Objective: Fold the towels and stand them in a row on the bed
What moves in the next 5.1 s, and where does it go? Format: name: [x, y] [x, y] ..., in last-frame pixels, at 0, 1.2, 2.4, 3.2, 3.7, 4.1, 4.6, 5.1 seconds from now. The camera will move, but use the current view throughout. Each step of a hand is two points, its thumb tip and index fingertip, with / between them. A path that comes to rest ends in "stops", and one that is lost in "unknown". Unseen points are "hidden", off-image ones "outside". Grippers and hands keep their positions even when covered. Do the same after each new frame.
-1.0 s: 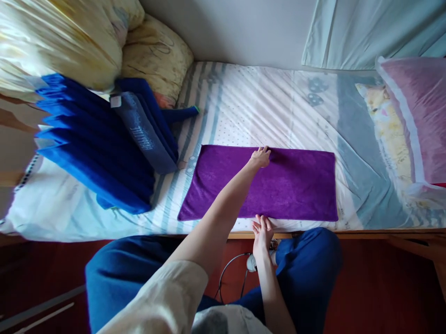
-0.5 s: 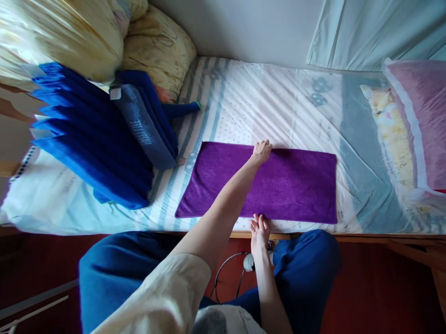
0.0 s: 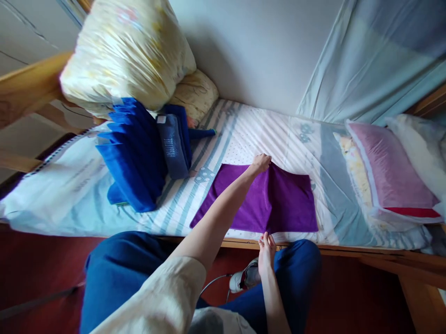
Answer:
purple towel: [265, 199] [271, 189] [248, 205] [249, 197] [247, 202] stops
left hand: [268, 162]/[269, 164] [195, 128]/[181, 107] [192, 159]/[189, 151] unknown
right hand: [265, 231]/[264, 236] [360, 202]/[358, 191] [308, 186]/[315, 179] [274, 231]/[275, 230] [279, 233]/[279, 233] [280, 231]/[278, 225] [245, 221]/[248, 208] [253, 199]/[259, 189]

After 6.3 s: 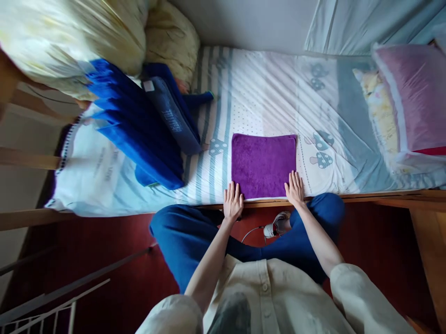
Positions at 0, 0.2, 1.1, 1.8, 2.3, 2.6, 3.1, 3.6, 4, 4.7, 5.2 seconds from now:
left hand: [242, 194]/[238, 183] [240, 203]/[238, 190] unknown
right hand: [286, 184]/[289, 172] [288, 191]/[290, 182] [297, 188]/[296, 187] [296, 184]/[297, 183] [297, 183]/[297, 183] [295, 185]/[296, 189] [293, 187]/[295, 189] [294, 185]/[298, 192] [294, 183]/[294, 186] [299, 190]/[298, 185] [290, 192]/[285, 185]

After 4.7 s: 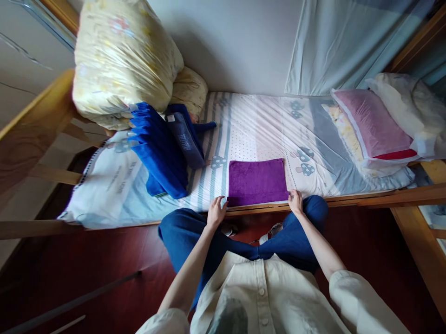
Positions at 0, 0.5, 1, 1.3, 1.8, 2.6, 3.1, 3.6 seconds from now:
left hand: [227, 200]/[226, 196] [237, 203]/[242, 195] [236, 204]/[243, 198] [234, 208]/[242, 202] [233, 198]/[232, 197] [228, 194]/[228, 197] stops
right hand: [288, 195]/[287, 191] [280, 198]/[276, 192] unknown

